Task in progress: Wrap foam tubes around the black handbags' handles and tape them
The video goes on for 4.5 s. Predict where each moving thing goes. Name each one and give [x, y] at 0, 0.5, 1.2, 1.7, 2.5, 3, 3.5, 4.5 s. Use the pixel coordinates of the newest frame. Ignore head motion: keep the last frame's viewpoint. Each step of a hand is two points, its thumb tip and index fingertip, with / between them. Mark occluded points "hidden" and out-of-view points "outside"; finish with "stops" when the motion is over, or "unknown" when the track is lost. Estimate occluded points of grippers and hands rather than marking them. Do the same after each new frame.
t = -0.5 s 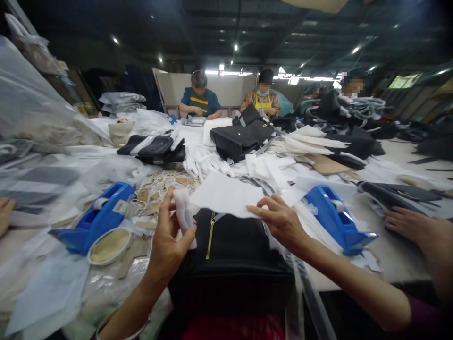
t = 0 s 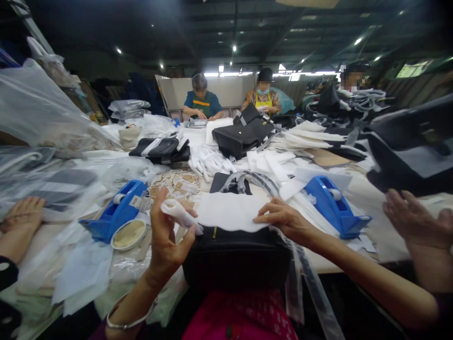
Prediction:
white foam sheet: [232, 212] [232, 215] [234, 210] [229, 215] [223, 225] [228, 226] [227, 226] [221, 232]
plastic-sleeved black strap: [290, 246] [290, 246] [290, 246] [290, 246] [290, 246] [290, 246] [277, 215] [209, 199]
white foam tube: [180, 214] [187, 216] [192, 212] [198, 227] stops
white foam tube: hidden hidden hidden hidden [276, 245] [257, 227] stops
left hand: [198, 227]/[165, 192] [203, 233]/[209, 218] [205, 225]/[205, 230] [243, 210]/[249, 204] [250, 236]/[256, 217] [224, 209]/[235, 199] [228, 210]/[239, 206] [194, 152]/[197, 149]
right hand: [269, 222]/[252, 225] [283, 236]/[251, 236] [219, 260]/[208, 244] [220, 271]/[211, 255] [269, 247]/[261, 239] [250, 210]/[250, 210] [263, 187]/[260, 184] [225, 184]/[214, 205]

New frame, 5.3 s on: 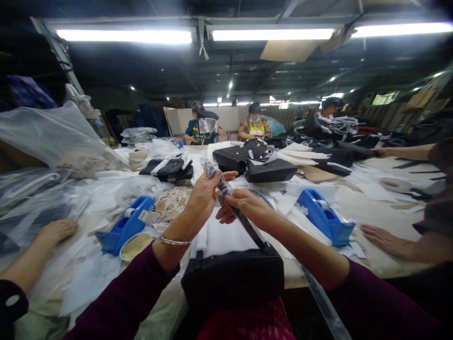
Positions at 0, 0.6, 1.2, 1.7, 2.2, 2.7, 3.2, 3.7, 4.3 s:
plastic-sleeved black strap: [225, 192] [216, 114] [213, 104] [199, 161] [195, 159] [204, 176] [215, 187] [205, 196] [194, 196]
left hand: [223, 171]/[226, 174] [222, 183]/[222, 180] [212, 190]/[211, 187] [210, 179]/[217, 181] [200, 177]/[200, 178] [200, 198]/[204, 199] [210, 204]/[215, 197] [223, 218]/[225, 209] [209, 199]/[217, 199]
right hand: [219, 195]/[221, 207] [255, 93]/[231, 118] [236, 99]/[227, 106] [202, 181]/[201, 196] [211, 207]/[208, 209] [218, 200]/[220, 208] [219, 212]/[209, 208] [217, 216]/[222, 225] [218, 219]/[214, 221]

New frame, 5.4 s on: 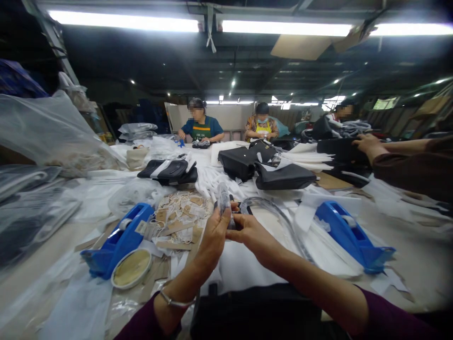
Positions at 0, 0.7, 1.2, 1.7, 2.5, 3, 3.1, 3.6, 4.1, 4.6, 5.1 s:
plastic-sleeved black strap: [224, 205] [229, 211] [226, 218] [231, 223] [229, 229] [227, 232] [227, 233] [226, 238] [225, 248] [228, 248] [222, 244]
left hand: [230, 206]/[234, 204] [228, 201]/[236, 199] [233, 203]/[240, 206] [234, 205]/[238, 211] [233, 209]/[233, 217] [235, 219]/[231, 223] [235, 219]/[232, 224] [213, 242]/[207, 244] [219, 265]/[214, 251] [229, 263]/[228, 251] [225, 269]/[223, 256]
right hand: [223, 233]/[224, 235] [236, 219]/[231, 231] [233, 229]/[234, 238] [229, 237]/[229, 233] [227, 242]/[230, 239] [220, 235]/[230, 239] [218, 233]/[231, 236] [223, 249]/[223, 246] [223, 261]/[225, 259] [226, 267]/[223, 269] [223, 259]/[226, 248]

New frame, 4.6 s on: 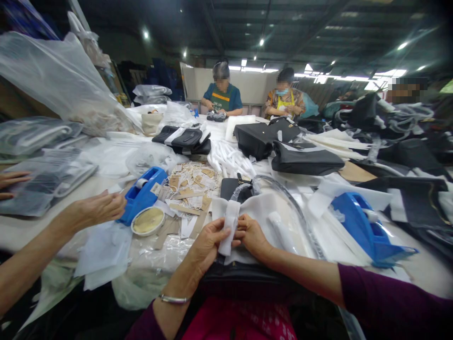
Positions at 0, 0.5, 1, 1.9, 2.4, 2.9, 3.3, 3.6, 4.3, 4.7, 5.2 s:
plastic-sleeved black strap: [236, 217] [231, 213] [226, 216] [217, 229] [218, 229] [216, 223] [228, 215] [227, 216] [226, 217] [224, 221] [223, 225]
white foam tube: [229, 228] [227, 229] [224, 231] [219, 239] [220, 239] [218, 231] [222, 229] [221, 228] [222, 229] [221, 234] [223, 239]
brown cardboard strip: hidden hidden hidden [176, 209] [176, 207] [208, 190] [242, 231] [236, 227] [231, 227] [221, 225] [220, 222]
left hand: [237, 229]/[236, 219] [233, 234]/[230, 223] [228, 237]/[231, 227] [227, 236]/[227, 234] [226, 236]/[226, 234] [226, 232]/[227, 231] [227, 230]/[223, 224] [226, 230]/[221, 224] [226, 231]/[228, 227] [229, 234]/[227, 227] [232, 224]/[229, 225]
right hand: [232, 233]/[228, 234] [231, 226]/[234, 217] [229, 222]/[232, 220] [190, 210]/[186, 216] [187, 213]/[186, 211] [211, 200]/[217, 202] [252, 236]/[256, 239] [239, 228]/[241, 229] [242, 224]/[240, 230] [228, 220]/[226, 225] [232, 225]/[227, 220]

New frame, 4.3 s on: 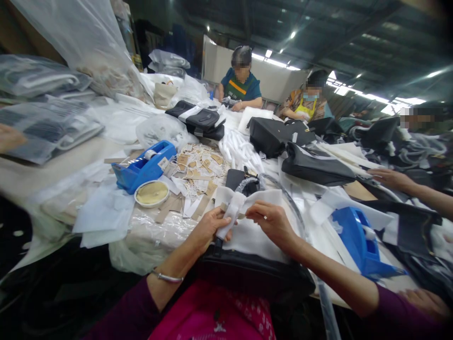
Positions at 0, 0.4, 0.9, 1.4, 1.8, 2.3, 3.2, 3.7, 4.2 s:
plastic-sleeved black strap: [235, 206] [232, 209] [230, 213] [226, 215] [225, 215] [227, 215] hidden hidden [257, 197]
white foam tube: [230, 216] [228, 221] [229, 226] [226, 229] [223, 228] [224, 225] hidden hidden [244, 220]
brown cardboard strip: [239, 216] [228, 213] [228, 210] [223, 210] hidden hidden hidden hidden hidden
left hand: [234, 219]/[234, 215] [236, 222]/[234, 215] [243, 213]/[236, 214] [237, 214]/[232, 215] [231, 217]/[226, 216] [228, 215]/[228, 213] unknown
right hand: [251, 215]/[248, 221] [236, 209]/[233, 213] [238, 214]/[234, 209] [225, 215]/[224, 213] [231, 211]/[229, 219] [236, 211]/[226, 215] [426, 254]/[414, 254] [415, 255]/[416, 253] unknown

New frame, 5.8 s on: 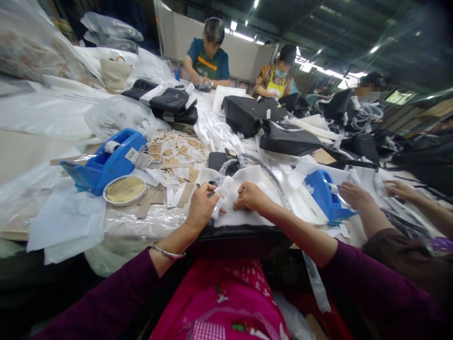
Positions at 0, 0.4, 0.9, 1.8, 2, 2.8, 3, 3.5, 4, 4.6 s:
black handbag: [241, 231] [241, 231] [241, 231] [241, 231] [241, 231] [241, 231] [241, 231] [241, 227] [266, 249] [266, 249]
plastic-sleeved black strap: [222, 184] [223, 184] [224, 185] [223, 180] [222, 177] [225, 176] [229, 173] [238, 166] hidden hidden
plastic-sleeved black strap: [301, 241] [301, 241] [301, 241] [301, 241] [301, 241] [290, 211] [295, 199] [362, 162] [362, 213] [361, 263]
left hand: [224, 194]/[219, 192] [224, 193]/[219, 192] [225, 194]/[219, 191] [220, 187]/[222, 193] [232, 194]/[227, 191] [226, 182]/[216, 174] [253, 178]/[259, 165] [257, 190]/[261, 183] [380, 246]/[355, 242] [405, 246]/[362, 242]
right hand: [231, 207]/[235, 195] [236, 211]/[230, 199] [233, 202]/[236, 204] [221, 194]/[225, 197] [218, 186]/[225, 197] [276, 167]/[276, 164] [284, 155]/[285, 149] [335, 113]/[319, 94] [318, 105]/[317, 91] [313, 163]/[329, 163]

